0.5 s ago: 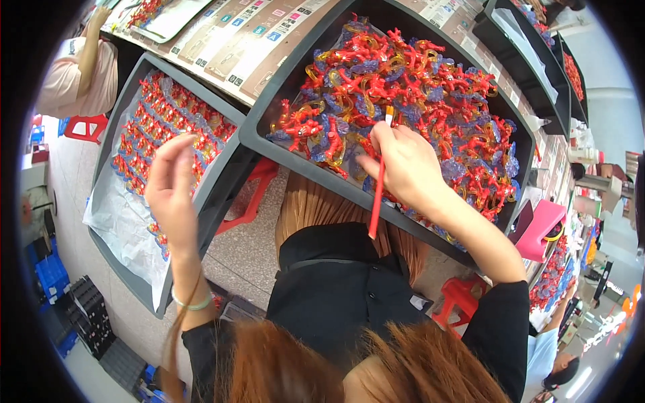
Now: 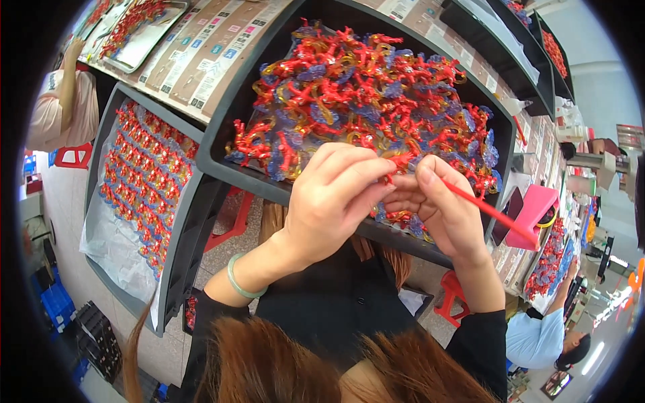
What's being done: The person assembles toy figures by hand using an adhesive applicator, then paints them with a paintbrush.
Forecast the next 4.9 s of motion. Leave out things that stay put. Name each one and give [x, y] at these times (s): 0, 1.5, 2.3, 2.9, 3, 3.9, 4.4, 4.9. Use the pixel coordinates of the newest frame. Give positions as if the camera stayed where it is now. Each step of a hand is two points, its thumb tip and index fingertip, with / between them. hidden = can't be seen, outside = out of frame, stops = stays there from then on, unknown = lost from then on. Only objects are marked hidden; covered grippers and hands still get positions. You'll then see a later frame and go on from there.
red-handled paintbrush: [474, 201] [515, 208] [467, 245] [482, 235] [482, 235] [519, 219] [520, 214] [448, 200]
red toy figure with yellow ring and blue base: [397, 167] [386, 156] [376, 213] [384, 219] [386, 218] [389, 250] [395, 249] [356, 208]
red toy figure with yellow ring and blue base: hidden hidden [423, 192] [424, 196] [425, 195] [421, 180] [423, 182] [366, 146]
left hand: [380, 188]/[387, 167] [387, 180]/[390, 141] [408, 158]/[417, 141] [417, 167]/[428, 169] [415, 163]/[426, 164] [430, 219]/[432, 180] [428, 223]/[435, 183] [377, 151]/[391, 149]
right hand: [421, 168]/[417, 179] [475, 179]/[470, 177] [436, 222]/[449, 222] [452, 197]/[446, 184] [453, 197]/[448, 184] [485, 195]/[470, 188] [458, 186]/[456, 184] [441, 181]/[444, 171]

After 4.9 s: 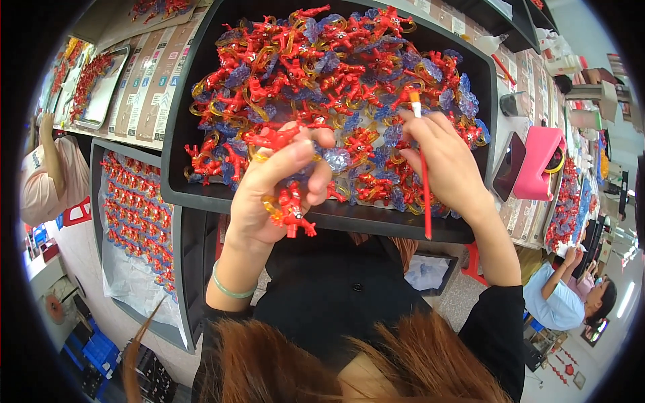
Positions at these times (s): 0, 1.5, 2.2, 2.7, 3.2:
red-handled paintbrush: [423, 166] [467, 186] [460, 181] [547, 188] [569, 190]
red toy figure with yellow ring and blue base: [290, 209] [318, 218] [314, 242] [338, 219] [345, 202]
red toy figure with yellow ring and blue base: [285, 140] [302, 159] [294, 171] [376, 158] [381, 155]
red toy figure with yellow ring and blue base: hidden [379, 165] [379, 186] hidden hidden
left hand: [297, 141]/[317, 134] [348, 166]/[356, 146] [343, 173]/[359, 160] [342, 137]/[355, 129] [361, 127]/[364, 121]
right hand: [410, 146]/[411, 135] [407, 165]/[405, 151] [420, 179]/[411, 166] [576, 185]/[569, 181] [552, 190]/[552, 190]

